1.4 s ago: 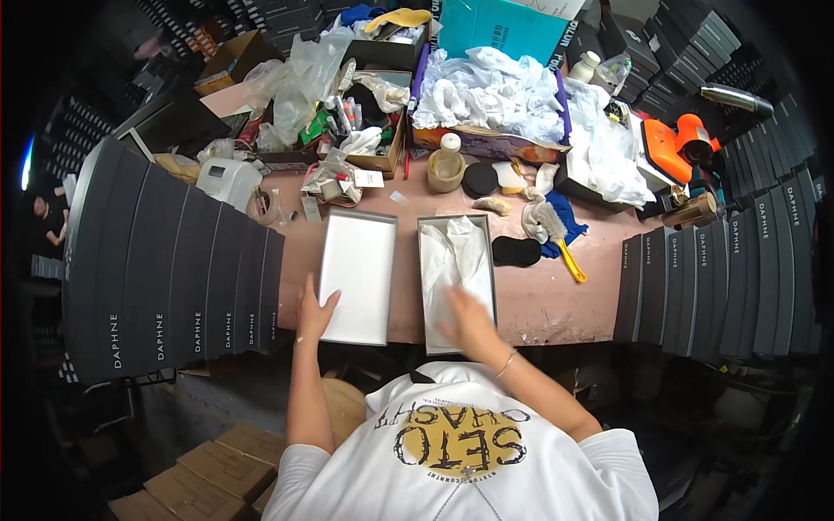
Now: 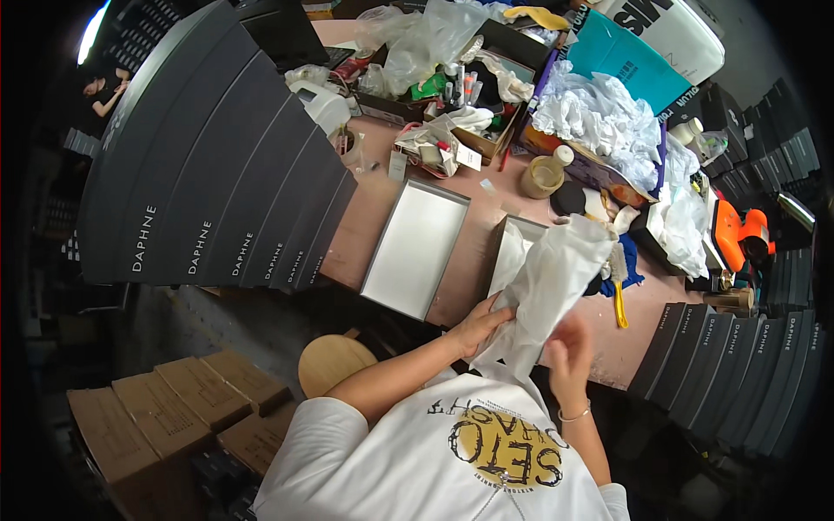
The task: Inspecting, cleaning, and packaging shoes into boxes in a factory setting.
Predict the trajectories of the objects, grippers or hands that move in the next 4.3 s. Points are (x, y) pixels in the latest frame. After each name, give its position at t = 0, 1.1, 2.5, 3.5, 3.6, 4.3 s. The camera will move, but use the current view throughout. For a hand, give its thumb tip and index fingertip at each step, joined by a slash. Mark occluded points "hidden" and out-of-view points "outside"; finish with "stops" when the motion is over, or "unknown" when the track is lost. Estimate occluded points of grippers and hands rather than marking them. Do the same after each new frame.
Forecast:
white tissue shoe bag: (547, 284) (438, 220) (484, 205) stops
beige woven slingback shoe: (537, 302) (562, 331) (482, 301) (463, 313) (462, 315) (483, 308)
crumpled white paper wad: hidden (565, 312) (548, 281) (548, 281) (544, 281) (498, 289)
left hand: (514, 308)/(525, 293) (389, 215)/(391, 204) (466, 268)/(498, 276) (456, 236)/(484, 245) (457, 236)/(487, 248) (489, 327)/(490, 281)
right hand: (559, 330)/(567, 307) (563, 356)/(580, 327) (466, 289)/(477, 276) (544, 282)/(549, 269) (539, 276)/(550, 263) (495, 305)/(500, 283)

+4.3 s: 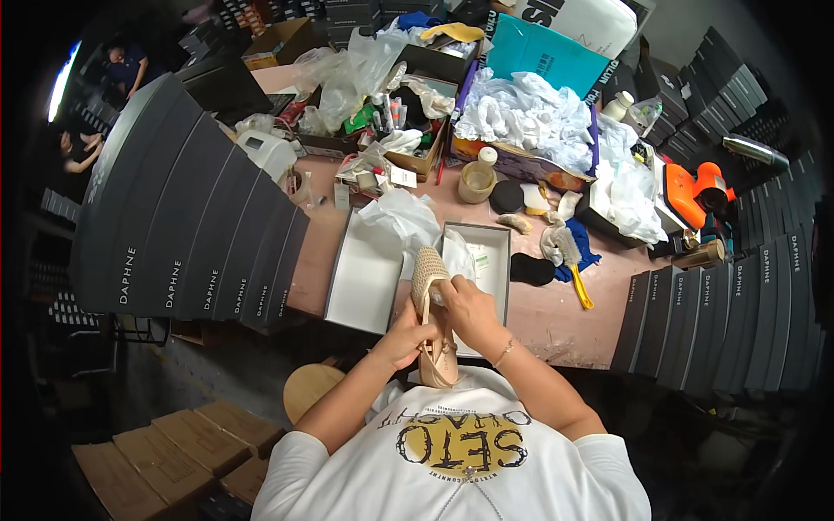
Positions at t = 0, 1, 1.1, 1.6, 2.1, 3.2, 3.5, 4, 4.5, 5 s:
beige woven slingback shoe: (434, 314) (461, 310) (450, 311) (437, 227) stops
white tissue shoe bag: (456, 257) hidden hidden (459, 287) (451, 299) (486, 288) stops
beige woven slingback shoe: hidden hidden hidden hidden (448, 301) (493, 301) (479, 318) (441, 314) (437, 323) (443, 332)
crumpled white paper wad: (439, 292) (468, 277) (455, 281) hidden hidden hidden hidden hidden hidden hidden
crumpled white paper wad: hidden hidden hidden hidden hidden (496, 278) (487, 291) (476, 284) stops
left hand: (439, 329)/(435, 287) (462, 336)/(456, 290) (449, 326)/(445, 289) (420, 270)/(405, 246) (435, 259)/(433, 247) (479, 286)/(503, 295) (464, 299)/(488, 316) (415, 291)/(453, 302) (401, 271)/(436, 280) (409, 263)/(429, 266)
right hand: (443, 308)/(443, 287) (452, 285)/(469, 254) (447, 290)/(460, 255) (461, 315)/(473, 292) (466, 316)/(462, 297) (497, 349)/(497, 335) (489, 307)/(497, 296) (494, 286)/(497, 277) (404, 292)/(421, 294) (417, 322)/(418, 305)

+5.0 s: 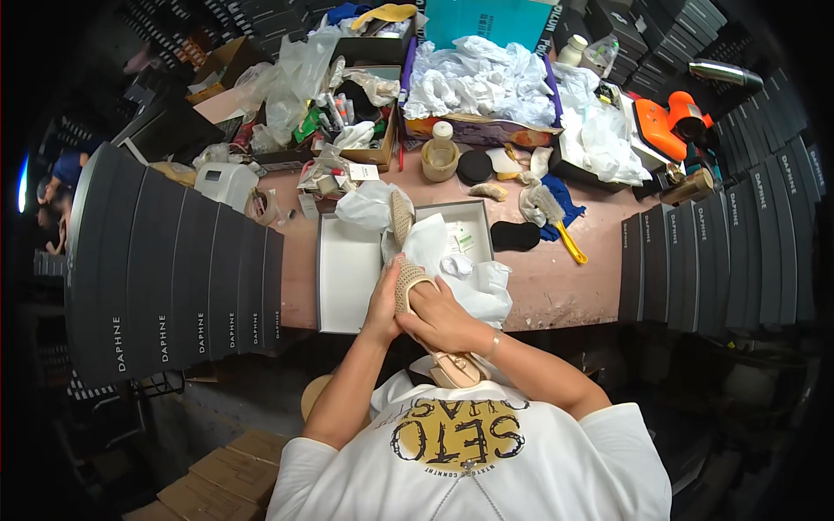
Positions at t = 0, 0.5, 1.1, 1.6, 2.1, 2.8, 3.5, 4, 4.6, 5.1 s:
beige woven slingback shoe: (401, 221) (401, 221) (401, 221) (401, 221) (401, 221) (396, 270) (379, 270) (416, 302) (423, 294) (411, 293)
beige woven slingback shoe: (434, 320) (419, 309) (423, 302) (441, 299) (461, 271) (503, 306) (508, 296) (468, 298) (474, 294) (467, 287)
crumpled white paper wad: (456, 266) (453, 242) (412, 273) (446, 270) (449, 235) (490, 280) hidden hidden hidden hidden
left hand: (385, 257)/(408, 255) (414, 302)/(414, 279) (425, 305)/(405, 270) (445, 309)/(432, 262) (449, 265)/(468, 262) (397, 301)/(398, 291) (378, 278)/(382, 256) (411, 275)/(424, 265) (413, 269)/(428, 260) (412, 268)/(423, 252)
right hand: (402, 318)/(403, 298) (452, 263)/(456, 238) (429, 301)/(413, 277) (451, 274)/(448, 240) (480, 304)/(468, 273) (492, 324)/(504, 289) (538, 248)/(520, 245) (494, 254)/(461, 252) (499, 256)/(470, 243) (472, 265)/(464, 234)

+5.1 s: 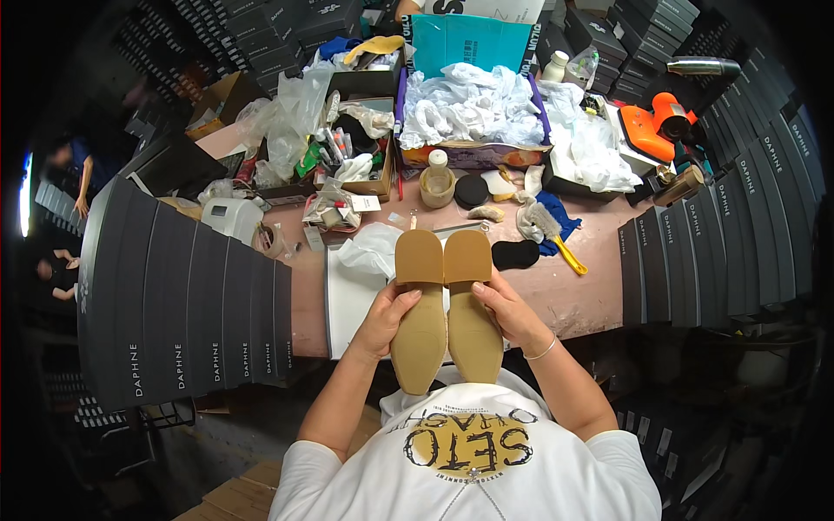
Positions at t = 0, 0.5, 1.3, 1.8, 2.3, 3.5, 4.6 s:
beige woven slingback shoe: (418, 313) (429, 313) (423, 308) (431, 382) (505, 381) (503, 378) (470, 384)
beige woven slingback shoe: (472, 306) (476, 307) (460, 301) (447, 298) stops
off-white cleaning rag: (530, 220) (530, 220) (530, 220) (530, 220) (531, 222) (483, 328) (501, 347)
left hand: (417, 292)/(427, 276) (426, 287)/(436, 278) (414, 293)/(420, 282) (445, 311)/(449, 300) (461, 332)/(475, 334) (453, 310)/(492, 308) (464, 318)/(504, 329)
right hand: (474, 284)/(464, 256) (475, 279)/(461, 261) (468, 274)/(481, 247) (454, 339)/(441, 329) (530, 207)/(527, 206) (499, 345)/(482, 329) (515, 345)/(499, 343)

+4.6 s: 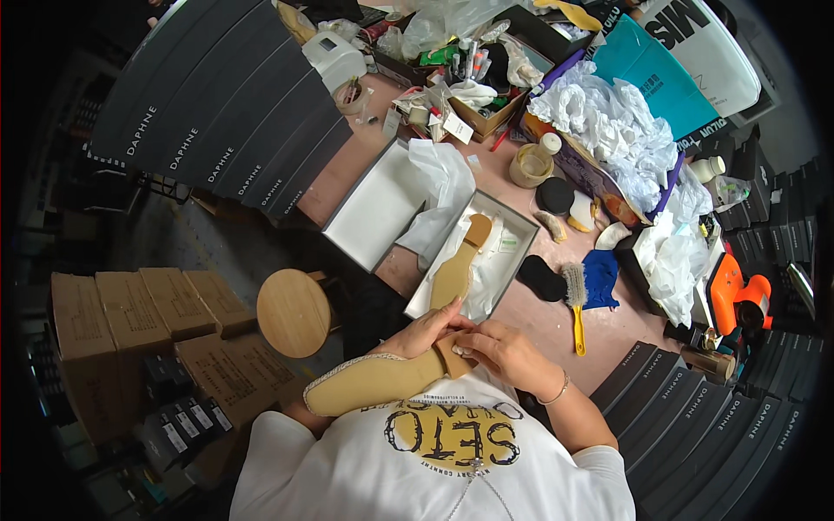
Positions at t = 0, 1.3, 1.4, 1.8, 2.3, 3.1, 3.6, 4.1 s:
off-white cleaning rag: (463, 345) (569, 143) (602, 169) (580, 206) (553, 145) (461, 367) (454, 366) (442, 361)
clear plastic bottle with white cap: (537, 158) (540, 158) (562, 160) (560, 168) (537, 160) stops
left hand: (455, 295)/(479, 333) (447, 311)/(465, 314) (445, 308)/(467, 315) (443, 302)/(470, 318) (440, 300)/(470, 317) (451, 332)/(466, 338) stops
right hand: (474, 355)/(464, 342) (565, 156)/(579, 136) (599, 170)/(616, 160) (603, 200)/(604, 195) (552, 148)/(554, 136) (457, 372)/(458, 366) (456, 367)/(454, 360) (450, 378)/(446, 370)

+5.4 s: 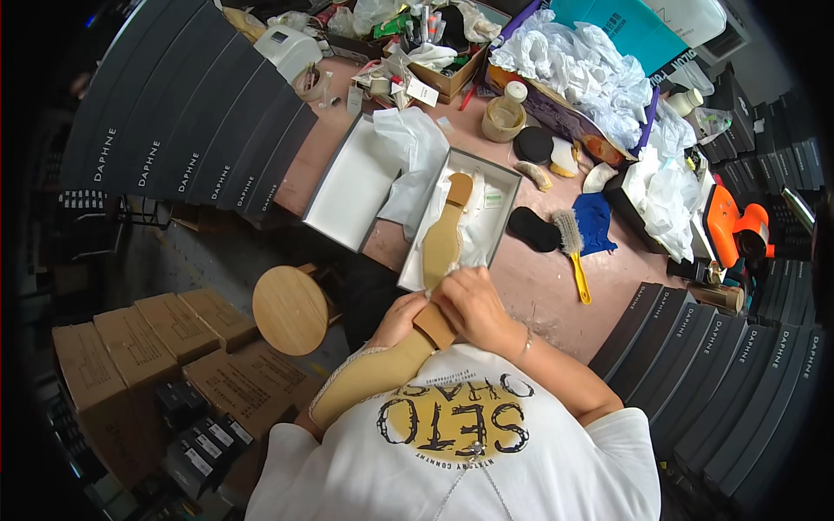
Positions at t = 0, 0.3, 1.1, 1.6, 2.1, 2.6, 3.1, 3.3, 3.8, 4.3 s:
beige woven slingback shoe: (383, 363) (379, 366) (384, 366) (390, 338) (396, 347) (395, 332) (382, 204) (400, 176) stops
beige woven slingback shoe: (446, 231) (446, 231) (446, 231) (446, 231) (446, 231) (446, 231) (446, 231) (448, 230) (459, 241) (458, 286)
off-white cleaning rag: (434, 292) (422, 317) (474, 273) (506, 246) (438, 277) (442, 271) (483, 244) (502, 253) (507, 254) (486, 209)
left hand: (429, 291)/(448, 291) (431, 291)/(450, 292) (441, 303)/(456, 303) (429, 258)/(456, 261) (420, 270)/(445, 270) (416, 265)/(438, 266) (390, 158)/(393, 146) (450, 225)/(451, 206) (460, 236)/(449, 216) (468, 254)/(476, 238)
right hand: (434, 318)/(436, 315) (433, 323)/(433, 319) (436, 337)/(433, 332) (507, 252)/(510, 247) (448, 304)/(443, 293) (452, 279)/(453, 271) (493, 227)/(486, 227) (513, 236)/(504, 235) (515, 241)/(510, 244) (489, 215)/(493, 210)

